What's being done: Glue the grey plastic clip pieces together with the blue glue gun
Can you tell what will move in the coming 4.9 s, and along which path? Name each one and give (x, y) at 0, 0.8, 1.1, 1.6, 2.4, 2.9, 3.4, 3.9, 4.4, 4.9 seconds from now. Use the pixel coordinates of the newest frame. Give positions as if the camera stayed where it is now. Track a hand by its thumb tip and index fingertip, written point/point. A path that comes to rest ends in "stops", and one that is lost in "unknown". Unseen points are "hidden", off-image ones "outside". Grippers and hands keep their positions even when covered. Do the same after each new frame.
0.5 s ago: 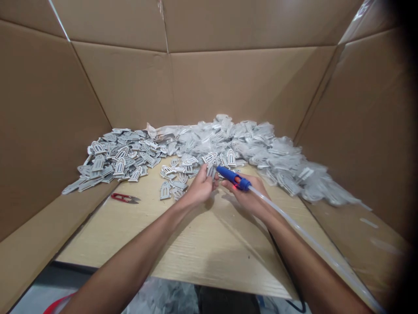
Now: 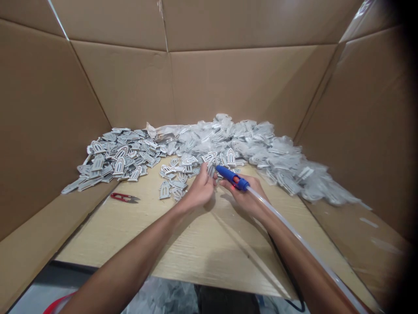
blue hot glue gun: (234, 179) (237, 177) (258, 167) (255, 167) (242, 172) (239, 176) (239, 176) (237, 178) (249, 168) (255, 166)
grey plastic clip pieces: (211, 170) (215, 170) (226, 180) (227, 182) (206, 166) (207, 168) (209, 169) (209, 170) (220, 182) (224, 193)
left hand: (216, 176)/(216, 170) (220, 173)/(214, 168) (231, 182)/(223, 180) (235, 183)/(226, 182) (209, 170)/(208, 169) unknown
right hand: (223, 180)/(225, 188) (228, 179)/(230, 183) (245, 158)/(236, 168) (242, 159)/(239, 172) (233, 173)/(229, 181) (229, 174)/(229, 194) (227, 175)/(230, 194) (222, 180)/(229, 196) (240, 161)/(232, 176) (242, 161)/(236, 177)

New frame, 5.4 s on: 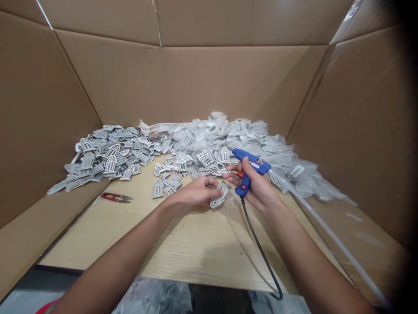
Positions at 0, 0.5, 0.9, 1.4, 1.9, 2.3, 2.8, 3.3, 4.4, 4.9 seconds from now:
blue hot glue gun: (250, 164) (243, 166) (236, 172) (227, 188) (231, 186) (247, 163) (246, 163) (248, 162) (236, 167) (238, 166)
grey plastic clip pieces: (219, 194) (197, 185) hidden hidden hidden hidden hidden hidden hidden hidden
grey plastic clip pieces: hidden hidden hidden hidden (174, 179) (196, 167) (215, 174) (211, 171) stops
left hand: (226, 195)/(221, 196) (196, 181)/(192, 184) (175, 155)/(174, 155) (175, 190)/(183, 181) (173, 184)/(176, 178) (204, 167)/(198, 167) (215, 175)/(213, 170) (210, 170)/(207, 163) (217, 182)/(222, 165) (218, 170)/(218, 167)
right hand: (242, 155)/(236, 169) (228, 164)/(229, 177) (225, 176)/(232, 182) (231, 201)/(229, 197) (232, 198)/(233, 195) (229, 171)/(235, 172) (228, 169)/(229, 172) (233, 166)/(234, 166) (225, 171)/(226, 171) (225, 169)/(227, 170)

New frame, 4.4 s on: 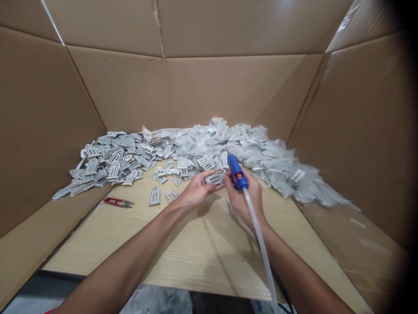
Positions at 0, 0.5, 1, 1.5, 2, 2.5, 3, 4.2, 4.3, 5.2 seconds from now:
blue hot glue gun: (236, 172) (238, 171) (237, 172) (231, 177) (227, 179) (222, 186) (243, 170) (246, 171) (253, 168) (236, 172)
grey plastic clip pieces: (215, 179) (213, 176) (209, 171) (205, 170) (204, 171) (204, 171) (218, 181) (221, 179) (222, 182) (205, 178)
left hand: (218, 187)/(223, 170) (219, 175)/(218, 172) (214, 178)/(214, 172) (213, 183)/(214, 165) (212, 180)/(212, 165) (210, 178)/(210, 163) (225, 183)/(217, 179) (221, 183)/(216, 180) (221, 187)/(218, 182) (208, 171)/(204, 180)
right hand: (225, 176)/(227, 177) (225, 174)/(228, 175) (228, 170)/(220, 180) (222, 174)/(221, 193) (216, 177)/(218, 191) (210, 190)/(214, 197) (234, 164)/(228, 179) (235, 163)/(234, 173) (242, 158)/(240, 172) (228, 173)/(228, 190)

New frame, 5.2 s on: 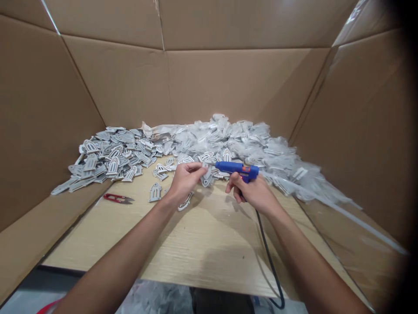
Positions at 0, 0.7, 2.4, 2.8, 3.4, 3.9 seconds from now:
blue hot glue gun: (238, 169) (233, 173) (245, 166) (243, 167) (246, 166) (239, 180)
grey plastic clip pieces: (206, 174) (207, 177) (220, 194) (220, 194) hidden hidden
left hand: (209, 168)/(204, 176) (209, 168)/(205, 178) (228, 191)/(225, 199) (225, 191)/(222, 198) (157, 134)/(158, 135) (188, 174)/(190, 169)
right hand: (229, 170)/(229, 187) (222, 176)/(233, 194) (233, 164)/(227, 175) (230, 167)/(228, 181) (234, 164)/(235, 176) (239, 196)/(239, 191)

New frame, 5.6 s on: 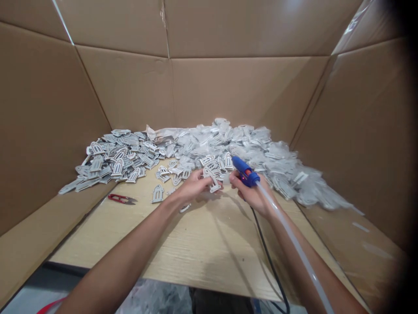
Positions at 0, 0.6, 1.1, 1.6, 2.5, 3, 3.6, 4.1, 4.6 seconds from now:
blue hot glue gun: (245, 171) (236, 175) (233, 176) (239, 175) (231, 179) (231, 179) (241, 175) (253, 169) (246, 173)
grey plastic clip pieces: (215, 181) (220, 182) (219, 184) (209, 174) (208, 176) (206, 174) (213, 175) (221, 186) (222, 184)
left hand: (217, 182)/(217, 177) (226, 187)/(228, 177) (225, 187)/(227, 181) (217, 180)/(216, 172) (214, 181)/(212, 166) (214, 180)/(214, 171) (220, 178)/(214, 172) (226, 188)/(222, 191) (226, 186)/(223, 187)
right hand: (229, 174)/(231, 180) (225, 181)/(226, 183) (225, 180)/(228, 184) (230, 174)/(228, 187) (220, 181)/(230, 196) (221, 182)/(225, 195) (227, 177)/(229, 181) (248, 159)/(239, 178) unknown

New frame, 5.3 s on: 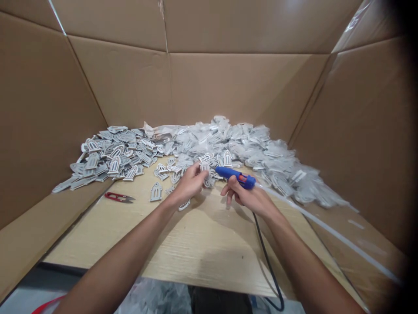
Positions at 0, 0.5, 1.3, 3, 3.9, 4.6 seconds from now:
blue hot glue gun: (236, 176) (234, 177) (230, 180) (244, 170) (254, 167) (238, 176)
grey plastic clip pieces: (206, 173) (208, 179) (208, 178) (222, 187) (197, 179) hidden
left hand: (209, 171)/(208, 172) (210, 174)/(212, 174) (211, 175)/(210, 176) (225, 188)/(223, 195) (199, 177)/(192, 182) (182, 175)/(180, 166)
right hand: (228, 173)/(226, 192) (225, 175)/(224, 195) (218, 182)/(224, 189) (235, 165)/(230, 181) (245, 160)/(242, 173) (227, 182)/(233, 184)

